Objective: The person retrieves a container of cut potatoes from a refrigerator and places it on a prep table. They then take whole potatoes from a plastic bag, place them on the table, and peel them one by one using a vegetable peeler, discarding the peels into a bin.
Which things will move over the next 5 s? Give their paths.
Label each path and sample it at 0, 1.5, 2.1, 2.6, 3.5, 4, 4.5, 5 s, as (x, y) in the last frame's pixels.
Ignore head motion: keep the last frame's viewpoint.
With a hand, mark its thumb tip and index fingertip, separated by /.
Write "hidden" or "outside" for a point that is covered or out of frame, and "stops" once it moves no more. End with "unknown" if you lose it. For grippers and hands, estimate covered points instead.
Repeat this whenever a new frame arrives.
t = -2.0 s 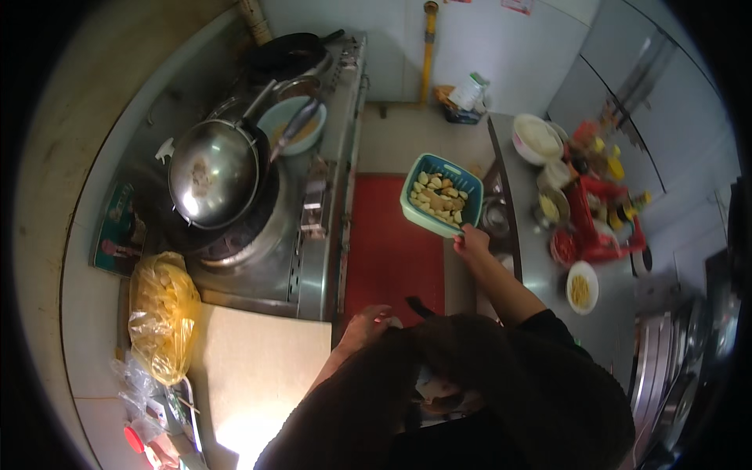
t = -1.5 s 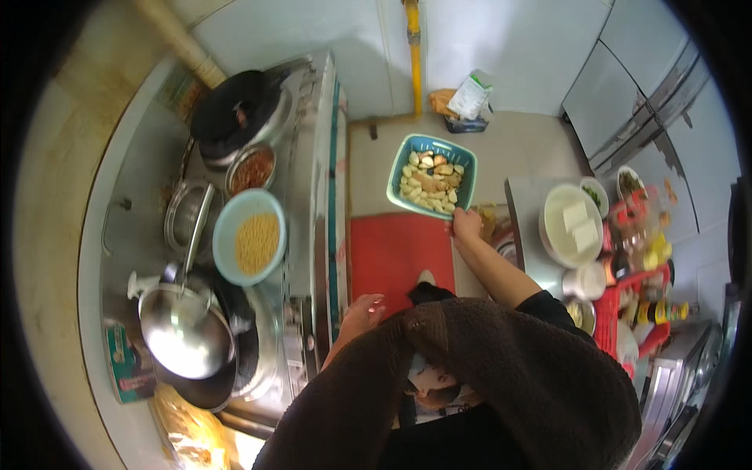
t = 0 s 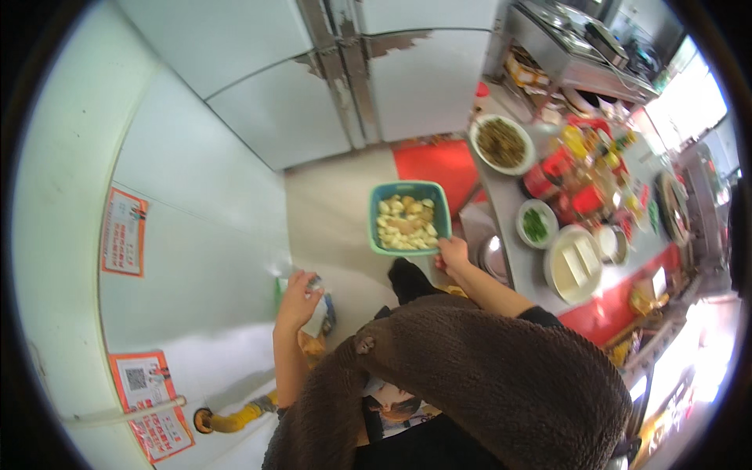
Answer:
green plastic basket of cut vegetables: (409, 219) (316, 106) (292, 95) (271, 79) hidden hidden hidden hidden
white refrigerator door: (282, 116) (258, 165) (281, 224) (270, 209) (351, 90) (344, 90) (336, 90) (327, 90)
left hand: (317, 285)/(310, 270) (273, 183)/(248, 182) (296, 281)/(289, 282) (295, 280)/(286, 285) (361, 83)/(354, 78) (496, 233)/(500, 234) (531, 301)/(535, 301) (571, 280)/(572, 274)
right hand: (433, 233)/(431, 235) (363, 126)/(362, 126) (318, 91)/(319, 94) (322, 124)/(322, 126) (458, 260)/(456, 260) (449, 312)/(449, 309) (530, 342)/(530, 338) (599, 294)/(596, 291)

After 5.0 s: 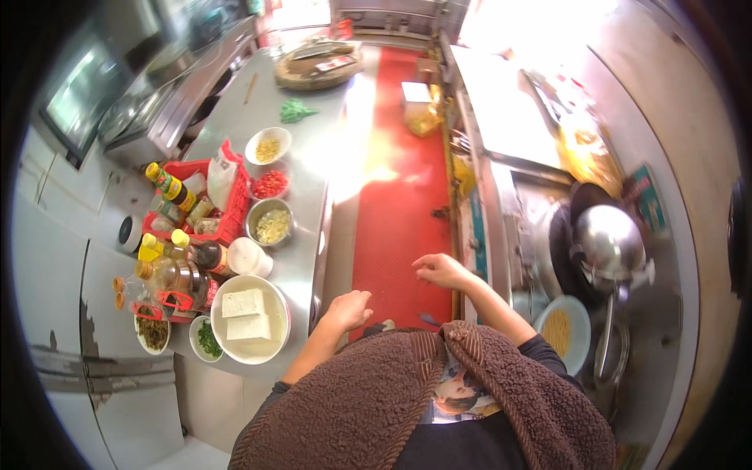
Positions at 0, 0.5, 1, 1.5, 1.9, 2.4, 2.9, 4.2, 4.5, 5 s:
smartphone with lit screen: (335, 62) (335, 62) (335, 62) (350, 64) (329, 73) (317, 98) hidden outside hidden hidden
left hand: (372, 312)/(370, 295) (367, 193)/(358, 183) (338, 90)/(320, 69) (343, 88)/(332, 64) (320, 96)/(309, 80) (294, 127)/(295, 104) (328, 23)/(328, 10) (328, 27)/(321, 31) (330, 39)/(325, 43) (304, 62)/(303, 65)
right hand: (420, 272)/(416, 267) (428, 136)/(422, 138) (426, 114)/(422, 117) (468, 131)/(467, 134) (435, 107)/(433, 109) (432, 104)/(430, 107) (441, 84)/(440, 87) (380, 37)/(381, 38) (307, 39)/(305, 42) (253, 72)/(256, 76)

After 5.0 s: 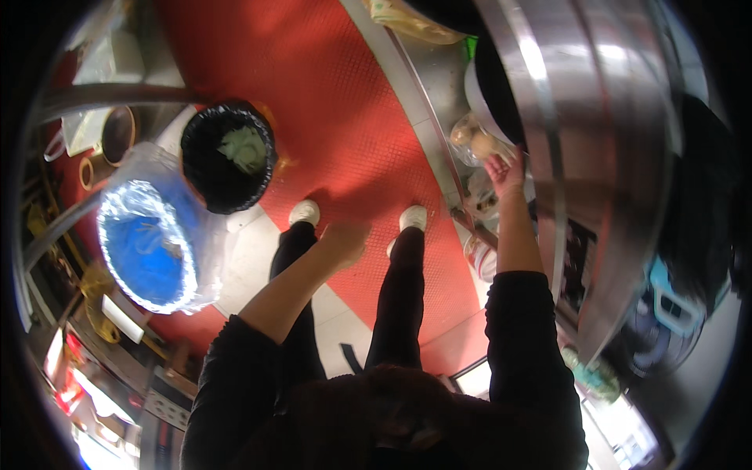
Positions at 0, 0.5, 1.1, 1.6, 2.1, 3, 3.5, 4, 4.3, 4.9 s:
metal pot with black interior: (493, 94) (509, 103) (523, 98) (515, 104) stops
clear plastic bag of potatoes: (472, 139) (478, 147) (478, 140) (425, 203) (332, 218) (311, 201) (307, 216) (311, 236) (310, 362) outside
large potato: hidden hidden (516, 137) (516, 137) (452, 196) (368, 271) (359, 229) (381, 267) (429, 329) outside
left hand: (365, 242)/(366, 232) (476, 156)/(468, 131) (516, 163)/(511, 161) (489, 261)/(481, 258) (357, 275)/(351, 278) (315, 266)/(313, 262) (320, 273)/(321, 273) (324, 289)/(321, 288) (335, 345)/(331, 346) (203, 426)/(205, 422)
right hand: (515, 147)/(502, 149) (543, 150)/(534, 144) (563, 156)/(554, 146) (537, 155)/(529, 145) (465, 178)/(460, 173) (359, 264)/(368, 270) (351, 232)/(350, 229) (387, 252)/(375, 254) (432, 306)/(419, 295) outside/(236, 450)

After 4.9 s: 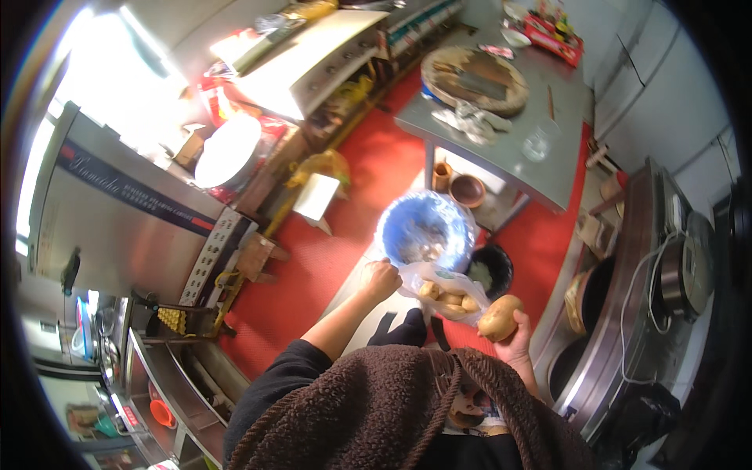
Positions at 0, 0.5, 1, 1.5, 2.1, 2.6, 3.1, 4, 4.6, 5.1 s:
clear plastic bag of potatoes: (444, 295) (345, 222) (319, 102) (363, 16) outside (543, 34) (544, 59) (540, 52) stops
large potato: (501, 318) (411, 204) (381, 97) (423, 25) outside (576, 36) (557, 70) (479, 28) (430, 78) (428, 94)
left hand: (398, 277)/(390, 278) (325, 210)/(321, 213) (303, 101)/(290, 102) (345, 21)/(334, 20) outside (562, 28)/(556, 24) (546, 48)/(545, 46) (475, 28)/(486, 34) (431, 80)/(431, 87) (425, 98)/(428, 107)
right hand: (518, 311)/(502, 302) (430, 182)/(407, 178) (395, 83)/(384, 84) (434, 14)/(421, 13) outside (580, 26)/(583, 32) (566, 67)/(566, 73) (483, 24)/(483, 32) (456, 105)/(454, 112) (495, 155)/(501, 158)

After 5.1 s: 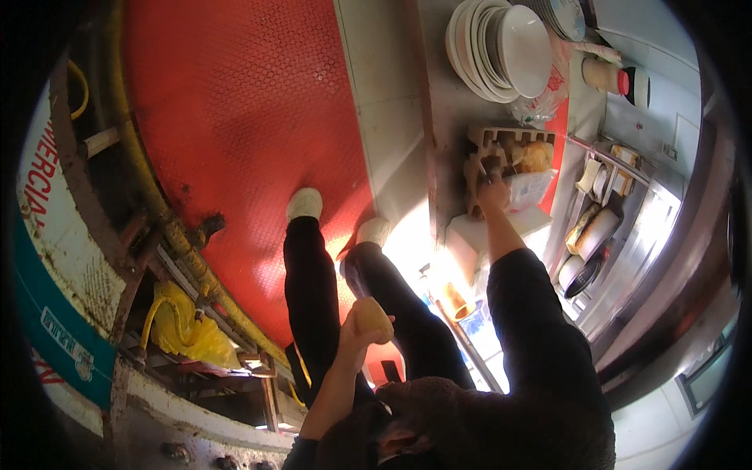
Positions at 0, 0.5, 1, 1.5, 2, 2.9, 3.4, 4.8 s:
large potato: (371, 320) (375, 312) hidden (557, 454) (532, 434) (538, 413) (535, 428) (533, 417)
steel vegetable peeler: (491, 168) (555, 235) (654, 443) (536, 467) (540, 446) (539, 416) (538, 408) (541, 419)
right hand: (486, 185)/(493, 176) (468, 216)/(475, 214) (642, 469)/(643, 445) (540, 468)/(542, 461) (545, 446)/(543, 441) (544, 416)/(541, 412) (542, 407)/(539, 406) (545, 419)/(542, 416)

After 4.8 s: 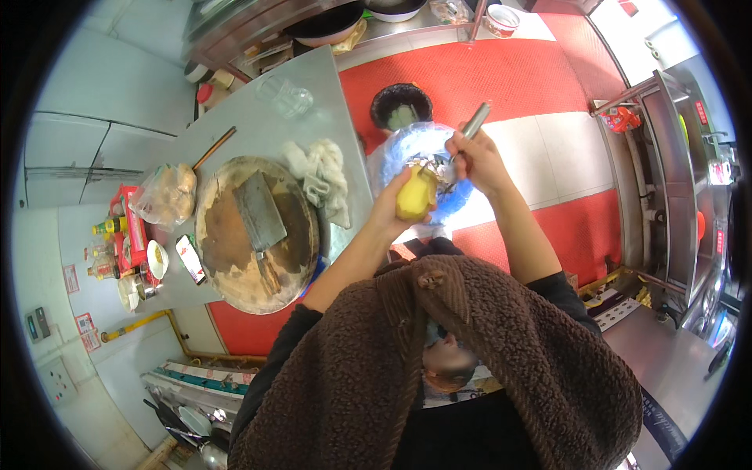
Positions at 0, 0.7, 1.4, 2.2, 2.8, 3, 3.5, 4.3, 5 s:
steel vegetable peeler: (463, 141) (470, 132) (444, 153) (452, 152) (447, 156) (448, 153) (460, 147) (463, 147) (485, 133)
right hand: (459, 132)/(461, 133) (461, 127)/(465, 131) (441, 148)/(443, 145) (447, 146)/(449, 143) (439, 159)/(440, 151) (450, 142)/(451, 143) (453, 150)/(457, 143) (458, 148)/(461, 141) (478, 131)/(483, 131)

